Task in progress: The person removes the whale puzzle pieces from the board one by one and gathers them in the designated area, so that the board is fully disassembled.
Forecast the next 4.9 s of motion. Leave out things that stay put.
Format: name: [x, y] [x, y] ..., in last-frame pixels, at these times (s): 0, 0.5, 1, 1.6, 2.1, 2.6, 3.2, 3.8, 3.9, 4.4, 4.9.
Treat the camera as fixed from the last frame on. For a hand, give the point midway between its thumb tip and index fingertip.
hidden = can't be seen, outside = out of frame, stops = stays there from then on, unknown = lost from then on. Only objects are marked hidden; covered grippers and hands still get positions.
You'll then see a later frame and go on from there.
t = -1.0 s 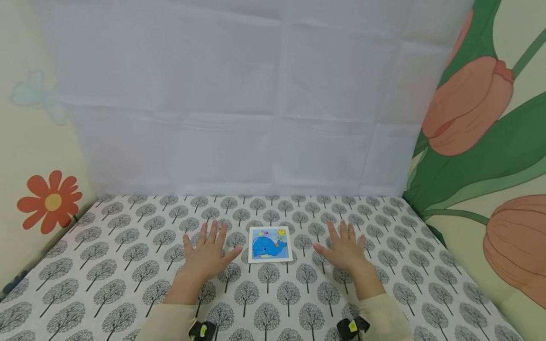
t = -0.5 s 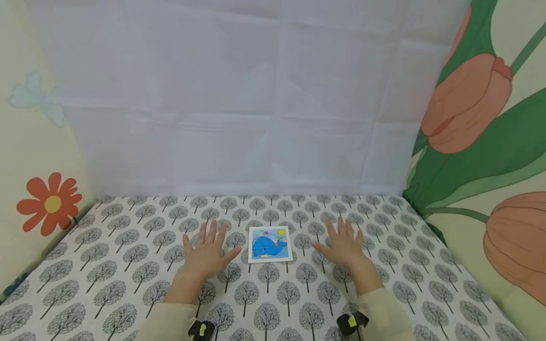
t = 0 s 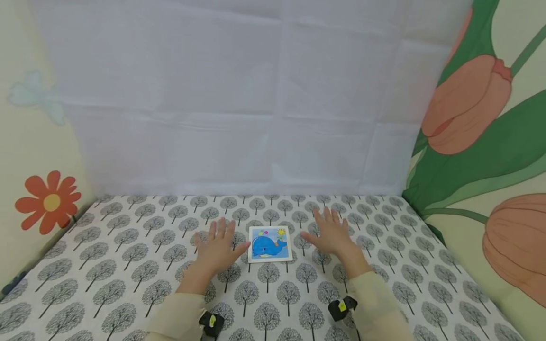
left hand: [223, 230] [239, 227] [243, 231] [253, 242] [257, 245] [258, 247] unknown
right hand: [290, 218] [277, 217] [270, 223] [266, 228] stops

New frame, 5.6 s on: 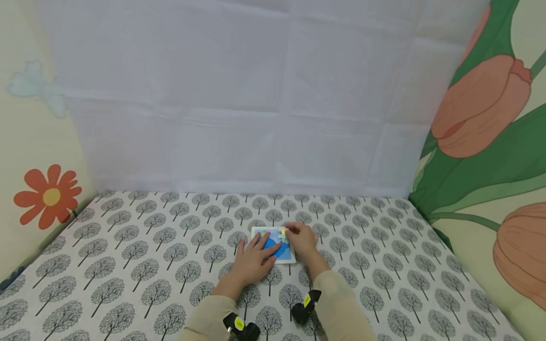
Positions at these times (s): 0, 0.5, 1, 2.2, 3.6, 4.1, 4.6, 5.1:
puzzle piece with yellow sun: [284, 232] [284, 231] [284, 231] [304, 227] [355, 231] [359, 232] stops
right hand: [268, 226] [268, 226] [268, 226] [288, 222] [339, 227] [343, 228] stops

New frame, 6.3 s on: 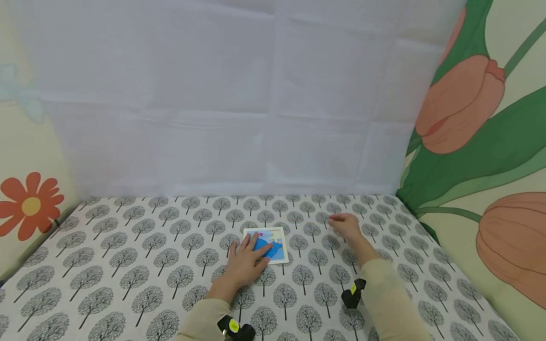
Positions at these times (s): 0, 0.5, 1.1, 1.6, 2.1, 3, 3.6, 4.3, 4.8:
right hand: [311, 218] [276, 222] [257, 231] [255, 233] [255, 235] [254, 233] [254, 232] [254, 231] [259, 228]

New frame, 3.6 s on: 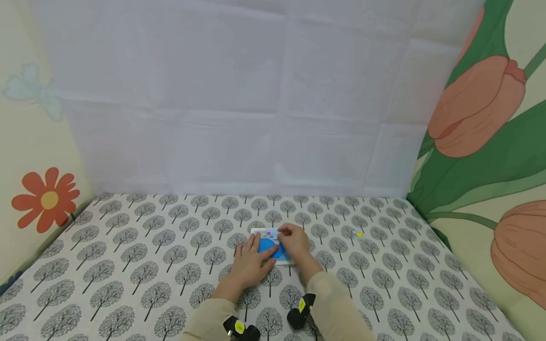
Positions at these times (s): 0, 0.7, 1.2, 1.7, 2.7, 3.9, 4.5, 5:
puzzle piece with pink spot: [271, 234] [271, 234] [276, 231] [296, 227] [326, 220] [339, 228] stops
right hand: [261, 232] [261, 231] [266, 228] [285, 223] [314, 217] [327, 225] [328, 228] [328, 229]

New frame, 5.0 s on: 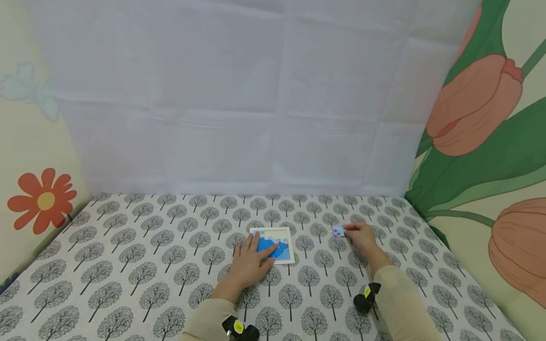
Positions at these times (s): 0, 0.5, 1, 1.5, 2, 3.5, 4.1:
right hand: [326, 228] [328, 226] [329, 225] [330, 224] [331, 222] [274, 225] [257, 228]

